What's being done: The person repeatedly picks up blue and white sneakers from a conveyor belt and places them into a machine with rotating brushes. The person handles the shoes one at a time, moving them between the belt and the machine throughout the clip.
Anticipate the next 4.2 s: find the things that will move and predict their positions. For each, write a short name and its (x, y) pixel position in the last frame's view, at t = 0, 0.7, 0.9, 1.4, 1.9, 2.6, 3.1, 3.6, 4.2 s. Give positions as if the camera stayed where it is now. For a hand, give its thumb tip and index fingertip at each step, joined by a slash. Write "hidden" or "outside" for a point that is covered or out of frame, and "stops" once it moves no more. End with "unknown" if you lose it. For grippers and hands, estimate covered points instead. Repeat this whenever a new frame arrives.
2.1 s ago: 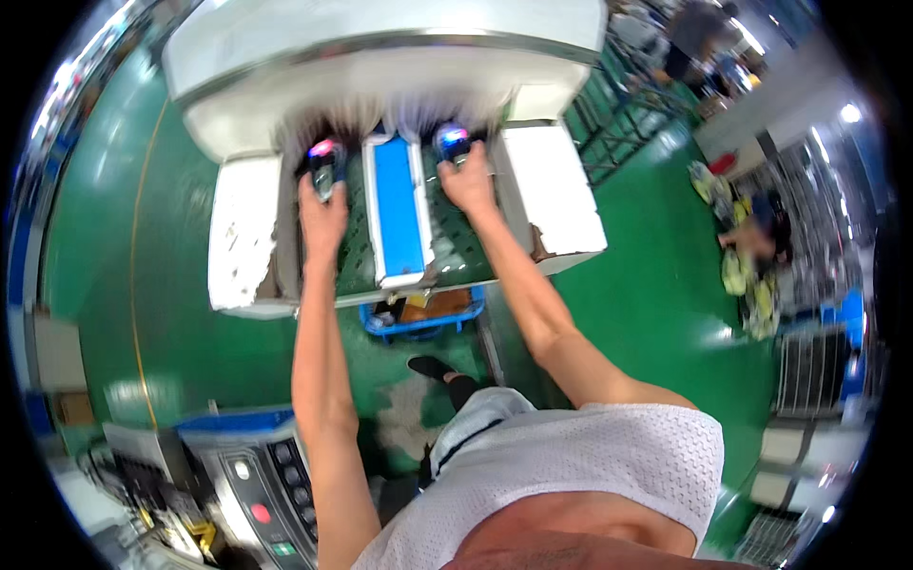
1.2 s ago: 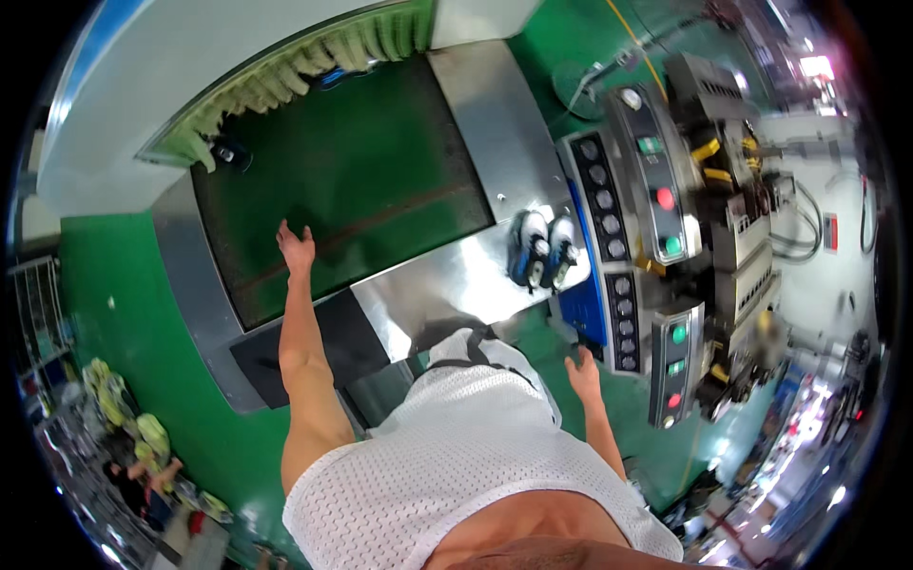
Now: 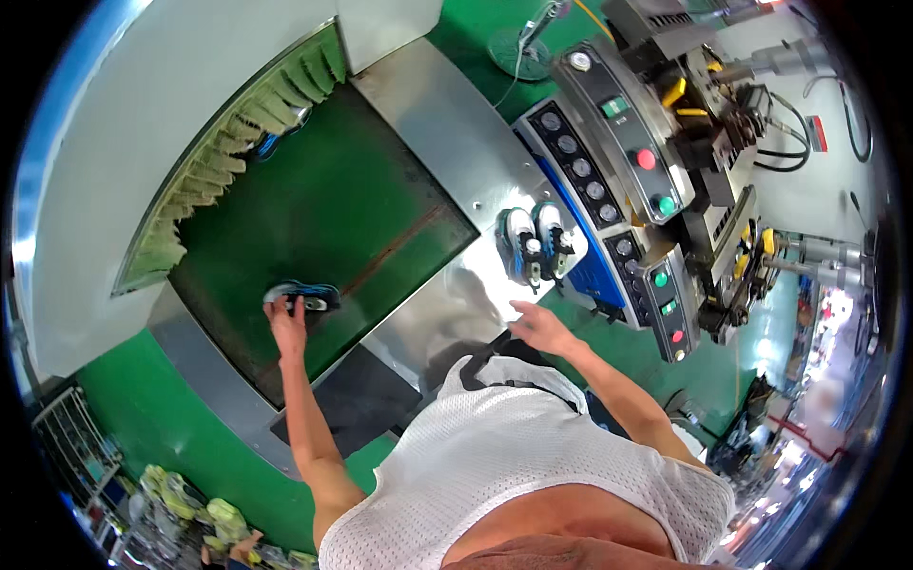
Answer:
blue and white sneaker: (302, 298) (699, 328) (711, 352) (709, 375) (735, 248) (744, 245) stops
blue and white sneaker: hidden (743, 253) (743, 253) (716, 224) (714, 277) (468, 253) (489, 254) stops
blue and white sneaker: (280, 135) (280, 135) (280, 135) (280, 135) (280, 135) (280, 135) (280, 135) (289, 133) (540, 262)
left hand: (299, 297)/(285, 294) (719, 327)/(742, 313) (752, 286)/(758, 266) (716, 230)/(721, 209) (700, 277)/(706, 244) (472, 270)/(447, 257) (398, 218)/(387, 204) (286, 149)/(275, 129) (513, 270)/(507, 241)
right hand: (510, 329)/(511, 303) (672, 328)/(674, 309) (702, 366)/(694, 353) (699, 389)/(694, 380) (742, 244)/(734, 248) (726, 240)/(742, 236) (639, 296)/(662, 269) (615, 364)/(629, 351) (584, 271)/(558, 276)

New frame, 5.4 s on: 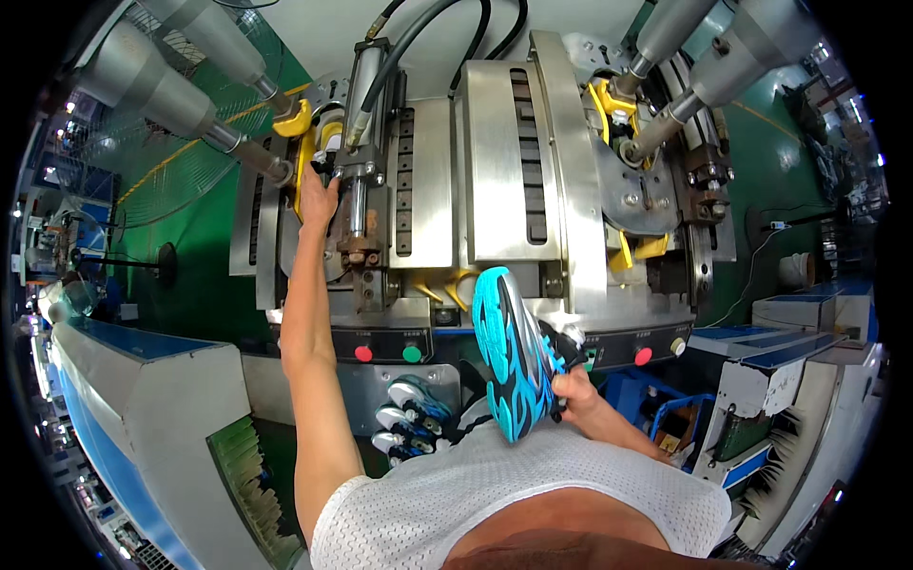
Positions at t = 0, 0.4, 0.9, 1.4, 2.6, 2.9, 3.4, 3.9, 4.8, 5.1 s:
blue and white sneaker: (516, 353) (474, 322) (358, 142) (349, 131) hidden hidden hidden hidden hidden hidden
blue and white sneaker: (327, 150) (298, 181) (334, 444) (388, 468) stops
blue and white sneaker: hidden hidden hidden hidden (285, 513) (295, 511) (314, 505) (362, 474) (642, 379) (620, 375)
left hand: (336, 178)/(309, 160) (290, 184)/(263, 177) (351, 457)/(331, 456) (411, 461)/(400, 468) (288, 516)/(273, 519) (290, 513)/(288, 516) (313, 509)/(306, 508) (380, 486)/(363, 482) (545, 396)/(548, 376) (540, 404)/(544, 386)
right hand: (552, 383)/(520, 344) (489, 349)/(479, 318) (341, 147)/(372, 128) (319, 140)/(333, 136) (578, 366)/(577, 334) (598, 401)/(607, 375) (497, 416)/(495, 394) (394, 483)/(375, 458) (660, 399)/(639, 377) (637, 399)/(620, 379)

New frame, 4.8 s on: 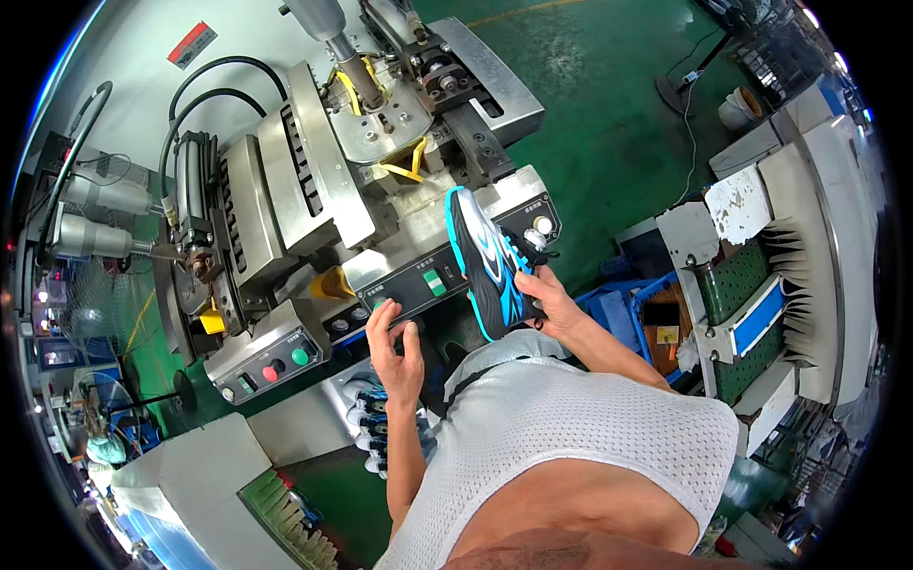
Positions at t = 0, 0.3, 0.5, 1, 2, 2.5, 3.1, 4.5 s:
blue and white sneaker: hidden hidden hidden (354, 118) (385, 120) (396, 125) (379, 418) (400, 472)
blue and white sneaker: (489, 264) (468, 272) (456, 287) (445, 280) (495, 244) (525, 238) (385, 112) hidden
left hand: (410, 325)/(395, 305) (412, 336)/(399, 316) (407, 340)/(397, 323) (403, 337)/(392, 315) (402, 135)/(382, 132) (393, 117)/(386, 129) (395, 449)/(369, 444) (306, 488)/(297, 490)
right hand: (518, 273)/(498, 265) (493, 286)/(482, 277) (477, 301)/(466, 288) (467, 294)/(459, 289) (506, 269)/(502, 257) (534, 260)/(533, 244) (385, 127)/(402, 110) (547, 310)/(539, 274)

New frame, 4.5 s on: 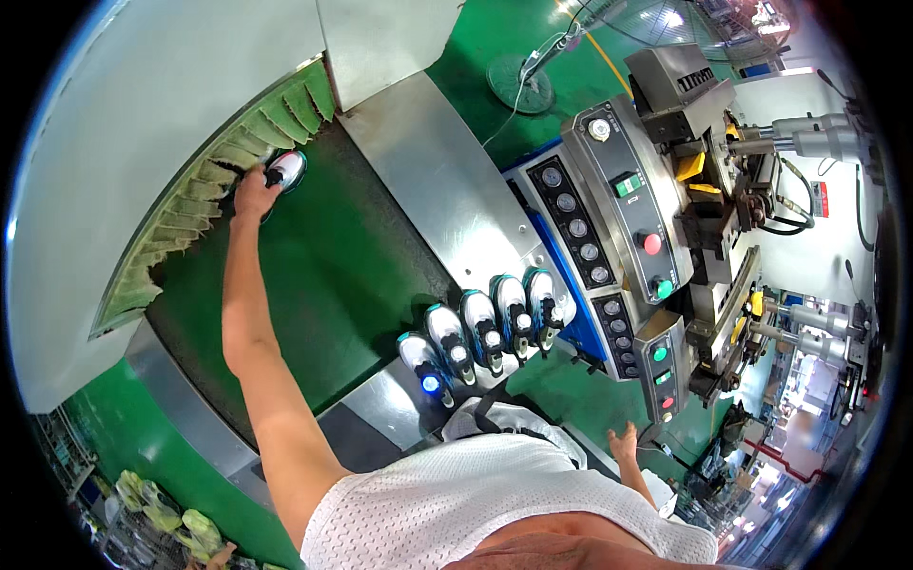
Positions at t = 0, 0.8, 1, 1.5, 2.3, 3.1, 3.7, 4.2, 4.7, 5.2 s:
blue and white sneaker: (425, 369) (425, 369) (425, 369) (425, 369) (425, 369) (425, 369) (425, 369) (425, 369) (442, 390) outside
blue and white sneaker: hidden hidden hidden (753, 185) (704, 140) (390, 378) (378, 404) (375, 410) (367, 394) outside
blue and white sneaker: (278, 175) (528, 370) (645, 388) (733, 352) (723, 315) (665, 118) (703, 156) (703, 156) hidden hidden
left hand: (277, 185)/(262, 166) (502, 365)/(496, 326) (643, 345)/(643, 311) (715, 212)/(725, 194) (692, 131)/(682, 103) (375, 390)/(338, 393) (391, 401)/(358, 411) (385, 420)/(367, 414) (360, 411)/(341, 395) outside
right hand: (608, 432)/(629, 417) (571, 357)/(536, 363) (647, 365)/(620, 344) (726, 372)/(712, 341) (719, 344)/(702, 320) (651, 109)/(669, 126) (639, 236)/(662, 202) (453, 403)/(443, 360) (447, 396)/(453, 360) outside

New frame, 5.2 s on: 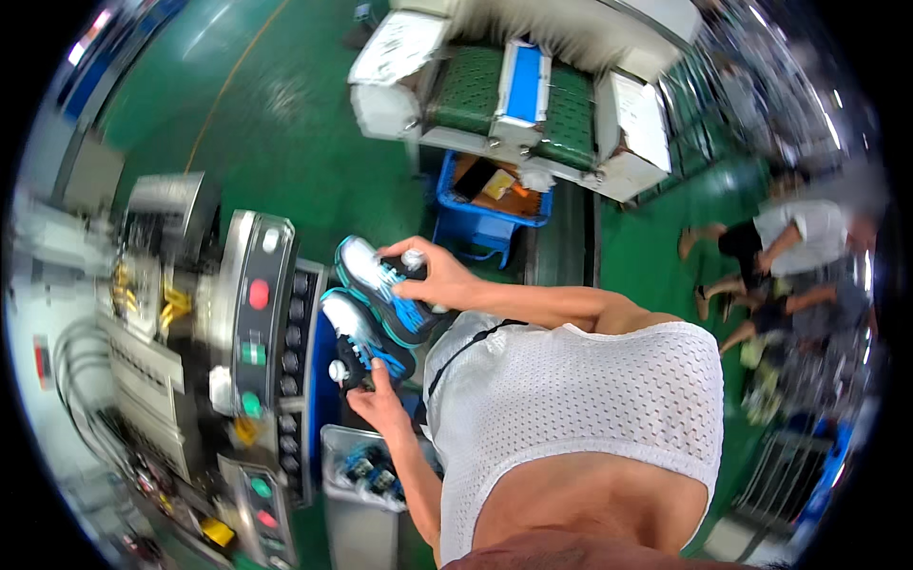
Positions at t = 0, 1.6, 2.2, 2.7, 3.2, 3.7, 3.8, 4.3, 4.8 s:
blue and white sneaker: (385, 289) hidden hidden (567, 63) (567, 63) (567, 63) (567, 63) (567, 63) hidden
blue and white sneaker: (364, 338) hidden hidden (482, 36) (482, 36) (482, 36) (482, 36) (482, 36) hidden
blue and white sneaker: hidden hidden hidden hidden (149, 325) (173, 299) (172, 306) (257, 424) (465, 491)
blue and white sneaker: (338, 441) (338, 441) (444, 532) (394, 494) (303, 325) (310, 286) (301, 282) (183, 280) (168, 233)
left hand: (375, 362)/(361, 355) (454, 522)/(450, 531) (445, 536)/(448, 544) (380, 523)/(363, 520) (185, 362)/(171, 355) (183, 296)/(168, 309) (169, 302)/(163, 313) (283, 447)/(265, 451) (473, 486)/(484, 501)
right hand: (398, 291)/(389, 256) (360, 393)/(340, 385) (371, 373)/(360, 358) (351, 498)/(375, 494) (259, 336)/(254, 340) (287, 285)/(291, 288) (276, 285)/(280, 289) (162, 305)/(159, 275) (166, 284)/(160, 267)

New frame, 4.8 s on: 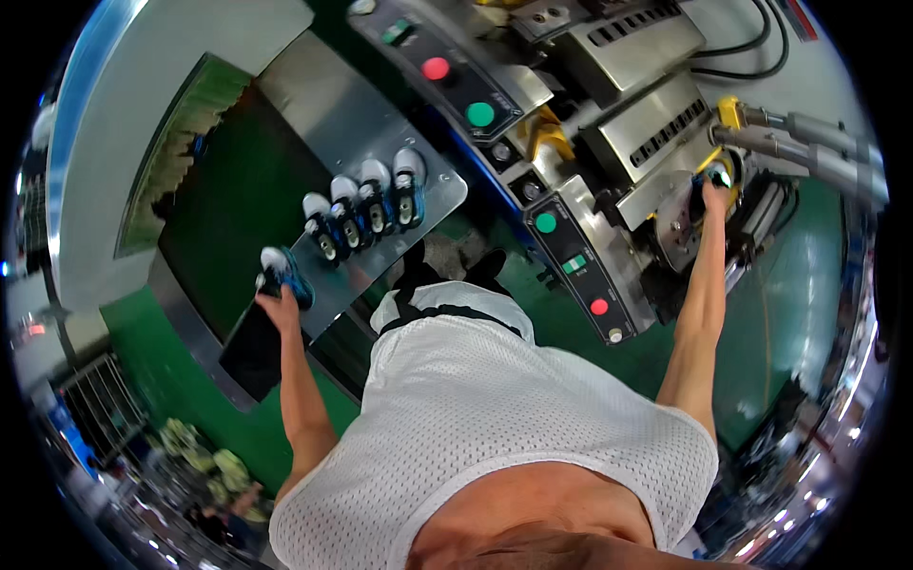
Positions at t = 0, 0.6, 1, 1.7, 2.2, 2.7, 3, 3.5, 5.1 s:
blue and white sneaker: (284, 278) (312, 248) stops
blue and white sneaker: hidden hidden hidden hidden hidden outside outside outside (273, 291)
blue and white sneaker: (715, 181) hidden hidden hidden hidden hidden (754, 195) (754, 195) hidden
blue and white sneaker: hidden (187, 150) (192, 141) (268, 209) (369, 205) (639, 155) (619, 158) (644, 157) outside
left hand: (283, 284)/(259, 280) (296, 246)/(283, 231) (201, 137)/(193, 128) (275, 221)/(265, 212) (367, 173)/(388, 144) (452, 84)/(459, 61) outside outside (282, 299)/(265, 307)
right hand: (703, 172)/(715, 178) (534, 244)/(562, 203) (542, 315)/(566, 290) (394, 238)/(414, 222) (425, 191)/(387, 202) (615, 203)/(582, 142) (587, 210)/(556, 165) (597, 226)/(592, 194) outside

